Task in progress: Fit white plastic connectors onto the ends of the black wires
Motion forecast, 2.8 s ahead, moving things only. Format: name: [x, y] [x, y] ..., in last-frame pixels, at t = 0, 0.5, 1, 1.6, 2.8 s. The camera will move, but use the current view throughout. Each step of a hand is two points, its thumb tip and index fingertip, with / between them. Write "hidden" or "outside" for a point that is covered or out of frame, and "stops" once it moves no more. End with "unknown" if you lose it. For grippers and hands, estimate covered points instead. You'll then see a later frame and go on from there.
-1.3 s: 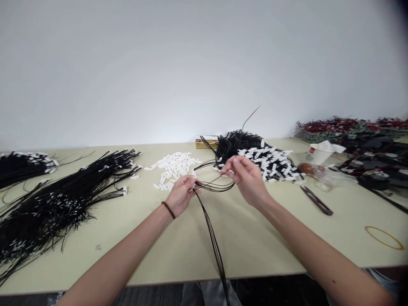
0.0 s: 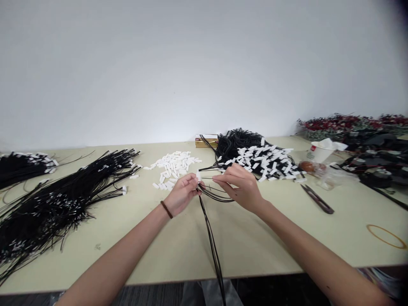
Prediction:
left hand: [202, 179]/[198, 183] [201, 179]/[198, 183] [202, 179]/[199, 184] [204, 181]/[201, 187] [206, 182]/[204, 190]

